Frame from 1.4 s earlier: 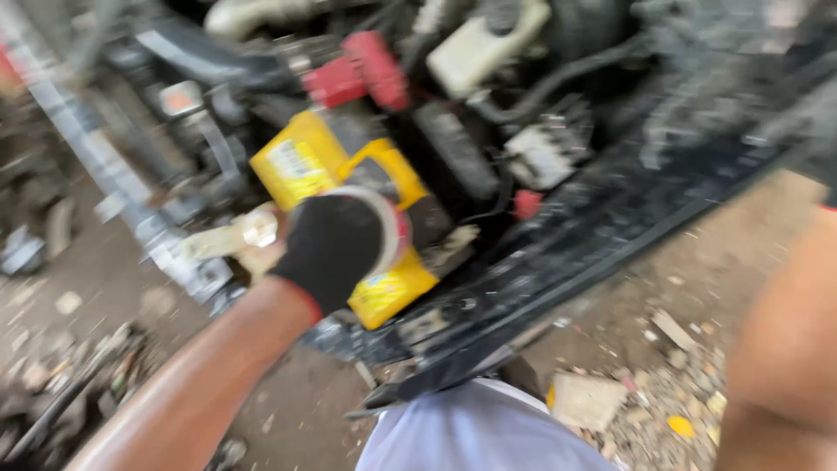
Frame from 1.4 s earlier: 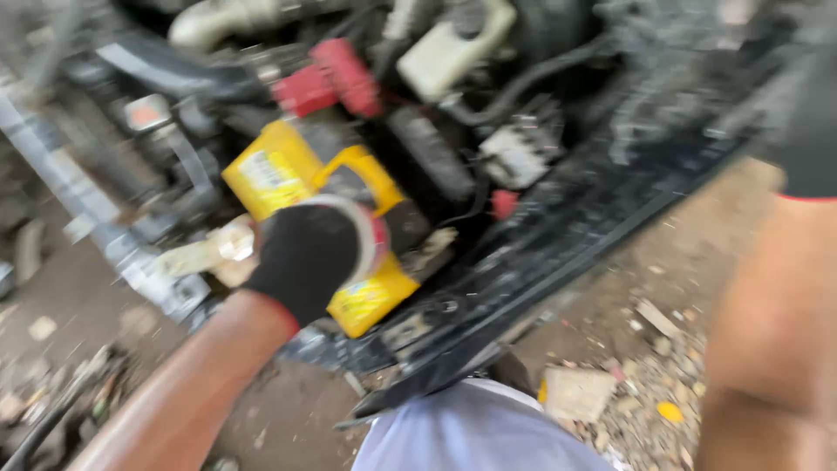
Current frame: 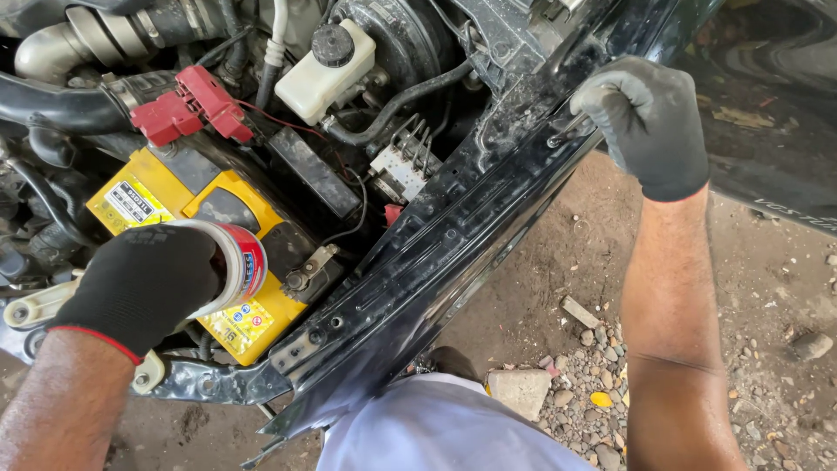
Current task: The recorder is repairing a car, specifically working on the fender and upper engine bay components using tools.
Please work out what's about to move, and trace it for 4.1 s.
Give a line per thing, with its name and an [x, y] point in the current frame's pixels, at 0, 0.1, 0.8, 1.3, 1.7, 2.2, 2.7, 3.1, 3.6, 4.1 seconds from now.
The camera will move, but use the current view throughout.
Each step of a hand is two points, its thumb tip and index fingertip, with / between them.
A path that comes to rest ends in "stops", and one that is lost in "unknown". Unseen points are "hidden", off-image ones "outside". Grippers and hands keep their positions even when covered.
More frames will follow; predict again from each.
metal socket wrench: [575, 126] [574, 132] [587, 113] [579, 122] [600, 123] hidden hidden hidden hidden hidden
left hand: [179, 269]/[169, 265] [188, 270]/[176, 265] [174, 318]/[140, 313] [251, 376]/[258, 362] [263, 377]/[266, 357] [316, 412]/[316, 429] [330, 415]/[330, 430] [335, 421]/[342, 427] [309, 388]/[297, 385] [317, 366]/[314, 374]
right hand: [596, 91]/[591, 103] [592, 96]/[584, 105] [623, 51]/[603, 63] [614, 61]/[600, 51] [642, 59]/[633, 37] [425, 340]/[424, 326] [405, 339]/[414, 319] [348, 347]/[337, 327] [356, 346]/[332, 330] [383, 332]/[358, 312]

